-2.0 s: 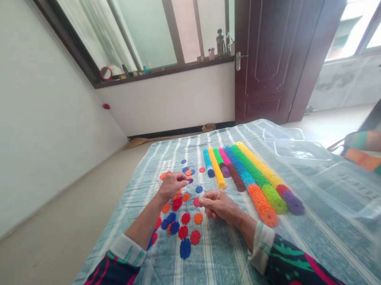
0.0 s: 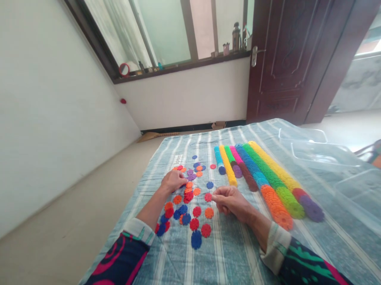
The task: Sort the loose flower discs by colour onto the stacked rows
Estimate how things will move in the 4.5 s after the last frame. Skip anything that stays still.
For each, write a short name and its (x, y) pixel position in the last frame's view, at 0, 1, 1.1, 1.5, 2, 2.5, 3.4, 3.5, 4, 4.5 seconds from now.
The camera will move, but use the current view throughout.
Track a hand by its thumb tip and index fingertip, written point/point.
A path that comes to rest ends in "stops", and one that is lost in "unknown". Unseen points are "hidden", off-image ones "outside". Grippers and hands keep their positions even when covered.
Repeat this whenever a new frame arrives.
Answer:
purple flower disc: (189, 178) (235, 166) (238, 169) (239, 171) (239, 170) (239, 169) (238, 169) (238, 169) (239, 170) (239, 173)
left hand: (187, 181)/(184, 184) (234, 169)/(234, 170) (235, 169)/(237, 171) (236, 172)/(238, 173) (235, 169)/(237, 170) (236, 171)/(238, 172) (235, 171)/(237, 170) (235, 171)/(237, 170) (236, 170)/(237, 172) (216, 163)/(216, 167)

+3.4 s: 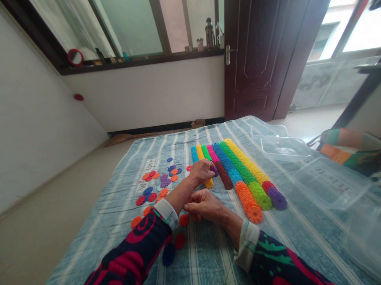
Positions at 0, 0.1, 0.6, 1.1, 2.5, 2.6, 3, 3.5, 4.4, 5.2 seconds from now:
purple flower disc: hidden hidden hidden hidden (143, 204) (143, 204) (141, 204) (146, 189) (216, 174) (216, 176)
left hand: (212, 173)/(214, 172) (212, 173)/(215, 172) (213, 172)/(214, 174) (192, 167)/(193, 171) (140, 208)/(143, 205) (143, 206)/(144, 206) (143, 207)/(144, 203) (148, 190)/(145, 191) (214, 174)/(216, 174) (211, 171)/(213, 172)

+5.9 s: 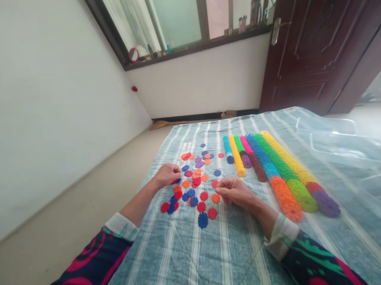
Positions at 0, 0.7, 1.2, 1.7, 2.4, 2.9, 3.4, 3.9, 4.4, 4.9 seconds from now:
white flower disc: hidden hidden hidden (191, 166) (207, 156) (223, 151) (223, 151) (225, 152) (227, 153) (228, 154)
left hand: (182, 176)/(180, 179) (194, 181)/(197, 181) (193, 168)/(192, 171) (192, 168)/(191, 170) (208, 155)/(208, 158) (221, 152)/(222, 155) (222, 152)/(222, 156) (223, 153)/(224, 155) (225, 154)/(226, 156) (224, 155)/(227, 159)
right hand: (214, 191)/(219, 196) (215, 192)/(220, 198) (214, 192)/(219, 198) (214, 191)/(218, 195) (232, 161)/(229, 158) stops

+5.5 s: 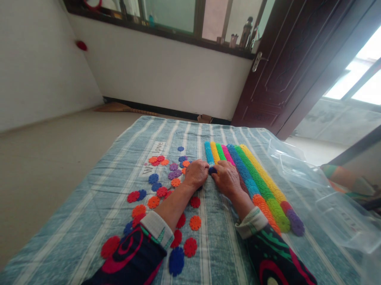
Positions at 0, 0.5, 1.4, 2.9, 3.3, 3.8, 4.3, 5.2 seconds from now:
purple flower disc: hidden hidden hidden hidden (172, 178) (172, 178) (173, 175) (233, 174)
left hand: (207, 168)/(209, 171) (202, 166)/(204, 169) (193, 189)/(195, 190) (199, 180)/(201, 181) (165, 180)/(165, 182) (150, 184)/(152, 187) (168, 180)/(167, 181) (225, 174)/(228, 177)
right hand: (213, 173)/(212, 172) (214, 173)/(213, 171) (214, 240)/(213, 252) (212, 234)/(214, 247) (214, 238)/(215, 252) (215, 239)/(214, 254) (214, 238)/(214, 252) (210, 234)/(213, 244)

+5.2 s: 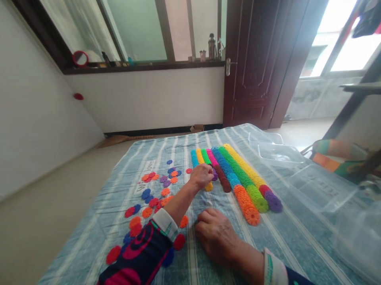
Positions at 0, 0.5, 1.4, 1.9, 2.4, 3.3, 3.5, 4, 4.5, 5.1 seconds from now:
purple flower disc: (167, 183) (167, 183) (167, 186) (198, 175) (215, 176) (215, 180) (215, 180) (215, 180) (215, 180) hidden
purple flower disc: (164, 179) (164, 179) (164, 179) (164, 179) (164, 179) (163, 181) (163, 181) (160, 183) (208, 177) (216, 180)
left hand: (209, 176)/(213, 178) (195, 173)/(197, 175) (166, 188)/(164, 190) (198, 175)/(196, 179) (212, 177)/(215, 178) (161, 180)/(160, 182) (166, 181)/(162, 184) (162, 182)/(161, 178) (207, 177)/(209, 177) (212, 178)/(216, 179)

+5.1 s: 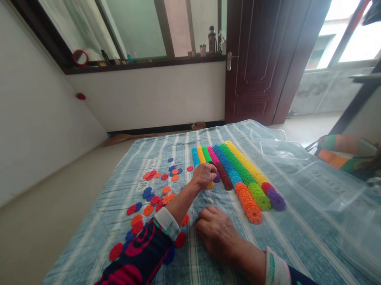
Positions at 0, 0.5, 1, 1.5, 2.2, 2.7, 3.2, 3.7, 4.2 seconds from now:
left hand: (213, 176)/(217, 177) (209, 174)/(211, 175) (216, 177)/(218, 178) (216, 176)/(218, 177) (213, 176)/(214, 175) (210, 171)/(211, 172) (173, 168)/(175, 171) (173, 172)/(174, 170) (176, 165)/(176, 165)

